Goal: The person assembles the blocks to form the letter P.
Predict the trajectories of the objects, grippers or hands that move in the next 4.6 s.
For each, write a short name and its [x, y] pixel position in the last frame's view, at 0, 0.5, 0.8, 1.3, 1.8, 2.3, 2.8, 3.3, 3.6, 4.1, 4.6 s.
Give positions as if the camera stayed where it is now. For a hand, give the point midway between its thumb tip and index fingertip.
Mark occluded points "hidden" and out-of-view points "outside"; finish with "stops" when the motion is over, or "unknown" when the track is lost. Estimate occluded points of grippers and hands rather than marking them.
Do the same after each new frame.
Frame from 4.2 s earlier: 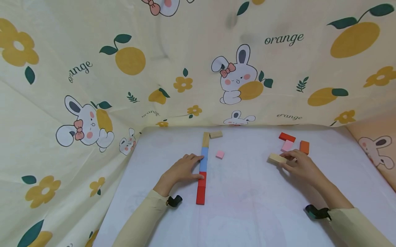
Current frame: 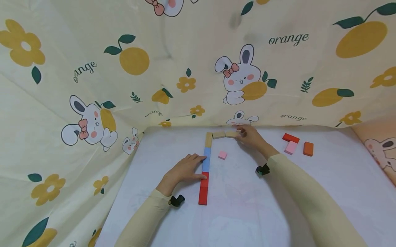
red block: [291, 138] [291, 138] [291, 138] [290, 138] [290, 138] [285, 136] [277, 134] [266, 135] [257, 137] [252, 140] [252, 142]
right hand: [240, 134] [261, 134] [277, 134] [292, 137] [294, 139] [289, 137] [280, 136] [269, 138] [261, 139] [255, 139] [255, 142]

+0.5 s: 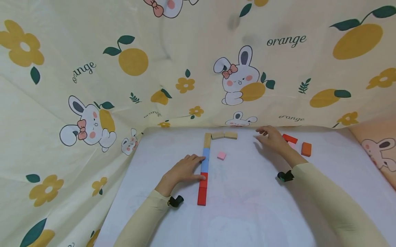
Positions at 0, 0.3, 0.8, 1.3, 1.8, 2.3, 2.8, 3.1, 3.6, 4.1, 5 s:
red block: [290, 139] [290, 139] [289, 138] [288, 138] [283, 136] [276, 135] [264, 136] [256, 138] [250, 141] [251, 143] [245, 143]
right hand: [259, 134] [276, 135] [290, 138] [292, 140] [287, 137] [278, 136] [267, 138] [259, 140] [254, 140] [253, 143] [248, 142]

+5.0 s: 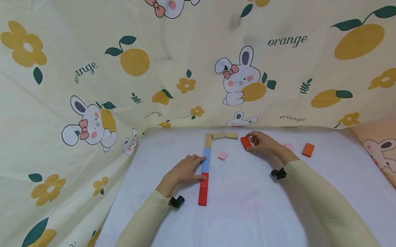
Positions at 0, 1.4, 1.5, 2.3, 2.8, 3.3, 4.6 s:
right hand: [249, 143] [247, 142] [247, 142] [247, 142] [253, 145] [274, 148] [294, 151]

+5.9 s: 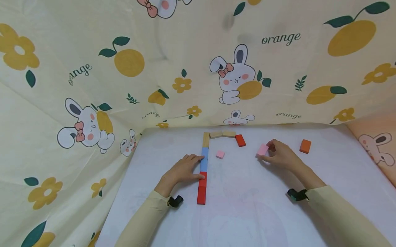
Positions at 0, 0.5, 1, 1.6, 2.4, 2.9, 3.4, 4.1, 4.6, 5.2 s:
long pink block: [262, 151] [249, 152] [242, 152] [240, 151] [239, 151] [239, 151] [239, 151] [239, 151] [239, 150] hidden
right hand: [266, 153] [252, 155] [246, 154] [244, 154] [244, 153] [244, 153] [244, 153] [243, 153] [243, 152] [230, 153]

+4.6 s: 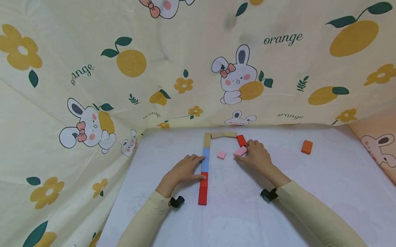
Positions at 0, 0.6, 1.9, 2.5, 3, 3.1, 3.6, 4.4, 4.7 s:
small pink square block: [221, 155] [221, 155] [216, 156] [213, 156] stops
right hand: [245, 152] [232, 154] [221, 156] [218, 157] [217, 157] [217, 157] [228, 153] [276, 145] [291, 145]

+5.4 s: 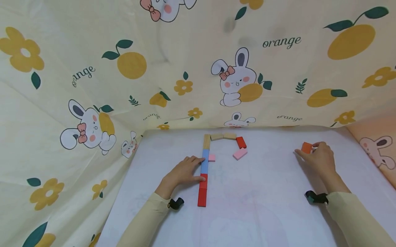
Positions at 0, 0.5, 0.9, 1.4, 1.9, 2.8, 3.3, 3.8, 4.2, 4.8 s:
orange block: [306, 148] [306, 147] [303, 147] [288, 145] [266, 145] [233, 152] [226, 156] [225, 157] stops
right hand: [309, 149] [311, 151] [311, 152] [293, 147] [272, 147] [239, 153] [232, 156] [230, 157] stops

